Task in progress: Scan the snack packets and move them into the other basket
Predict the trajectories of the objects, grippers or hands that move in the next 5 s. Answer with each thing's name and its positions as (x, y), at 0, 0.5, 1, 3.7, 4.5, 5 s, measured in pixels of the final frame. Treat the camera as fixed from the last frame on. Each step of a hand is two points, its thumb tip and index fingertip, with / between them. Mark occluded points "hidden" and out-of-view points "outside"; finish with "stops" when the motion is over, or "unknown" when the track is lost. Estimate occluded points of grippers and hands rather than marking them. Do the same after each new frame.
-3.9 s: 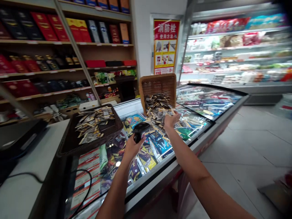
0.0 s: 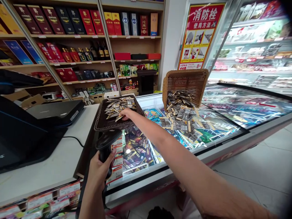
black barcode scanner: (107, 141) (128, 138) (139, 136) (101, 138) (109, 135) (102, 129)
dark brown wicker basket: (119, 113) (119, 113) (119, 113) (118, 112) (128, 104) (127, 109)
tan-edged snack packet: (120, 116) (146, 119) (158, 124) hidden hidden hidden
left hand: (117, 149)/(111, 156) (138, 148)/(130, 153) (147, 147)/(138, 151) (110, 145)/(102, 154) (119, 145)/(110, 150) (113, 135)/(106, 138)
right hand: (117, 116)/(119, 114) (150, 115)/(152, 114) (165, 122)/(164, 126) (113, 129)/(112, 124) (122, 114)/(123, 114) (132, 116)/(138, 117)

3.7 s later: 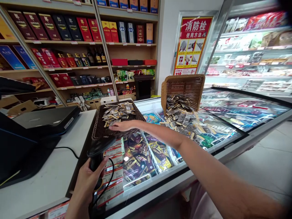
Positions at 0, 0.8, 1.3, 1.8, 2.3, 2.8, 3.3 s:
black barcode scanner: (100, 148) (109, 144) (101, 137) (110, 137) (142, 127) (145, 126) (148, 124)
dark brown wicker basket: (118, 118) (127, 110) (126, 115) stops
tan-edged snack packet: hidden hidden (130, 118) (125, 114) (154, 114) (179, 108) hidden
left hand: (110, 156)/(101, 166) (120, 155)/(110, 161) (113, 144)/(105, 148) (120, 147)/(112, 151) (149, 140)/(140, 141) unknown
right hand: (112, 136)/(111, 131) (121, 120)/(123, 120) (132, 122)/(138, 123) (130, 111)/(131, 111) (161, 110)/(163, 111) (190, 108)/(189, 108) (203, 114)/(203, 116)

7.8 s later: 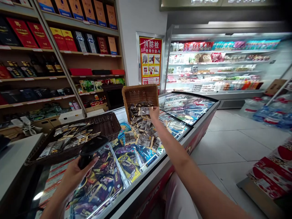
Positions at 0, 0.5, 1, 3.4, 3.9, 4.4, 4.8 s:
black barcode scanner: hidden (72, 156) (41, 165) (74, 149) (47, 154) (62, 152) (90, 149)
tan-edged snack packet: hidden hidden hidden hidden (92, 138) (101, 127) (121, 128)
right hand: (150, 109)/(152, 109) (103, 123)/(102, 124) (57, 151)/(53, 146) (147, 111)/(148, 111) (91, 132)/(97, 128) (98, 126)/(105, 121) (123, 124)/(125, 123)

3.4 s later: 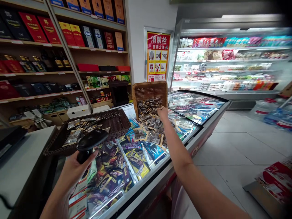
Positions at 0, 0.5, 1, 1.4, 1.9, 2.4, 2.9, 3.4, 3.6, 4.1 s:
black barcode scanner: (90, 141) (67, 145) (80, 144) (105, 142) (104, 143) (108, 143) (101, 142) (82, 143) (59, 147) (58, 148)
tan-edged snack packet: hidden (103, 132) (112, 122) (132, 124) (134, 122) (130, 124) (138, 117) hidden hidden hidden
left hand: (99, 155)/(88, 161) (81, 154)/(73, 157) (91, 154)/(83, 158) (112, 154)/(102, 160) (113, 154)/(102, 160) (114, 155)/(104, 160) (110, 153)/(100, 160) (94, 150)/(87, 155) (75, 150)/(68, 157) (74, 151)/(68, 156)
right hand: (157, 108)/(157, 109) (102, 126)/(108, 122) (109, 121)/(115, 117) (134, 119)/(136, 119) (131, 128)/(135, 121) (134, 120)/(135, 121) (141, 115)/(144, 115) (140, 111)/(142, 107) (110, 122)/(111, 120) (88, 139)/(97, 132)

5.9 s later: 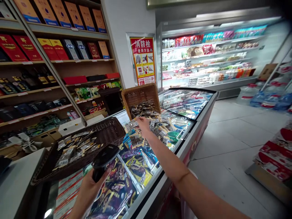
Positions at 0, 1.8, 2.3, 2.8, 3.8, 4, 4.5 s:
black barcode scanner: (104, 158) (69, 163) (91, 158) (109, 159) (108, 160) (102, 161) (96, 161)
tan-edged snack packet: hidden (120, 136) (129, 125) (131, 138) (135, 120) (135, 117) hidden
left hand: (112, 171)/(103, 179) (84, 167)/(79, 173) (102, 168)/(94, 173) (116, 175)/(104, 181) (114, 173)/(103, 182) (110, 171)/(100, 181) (104, 169)/(98, 177)
right hand: (137, 117)/(137, 119) (115, 131)/(118, 132) (129, 121)/(130, 123) (129, 128)/(135, 128) unknown

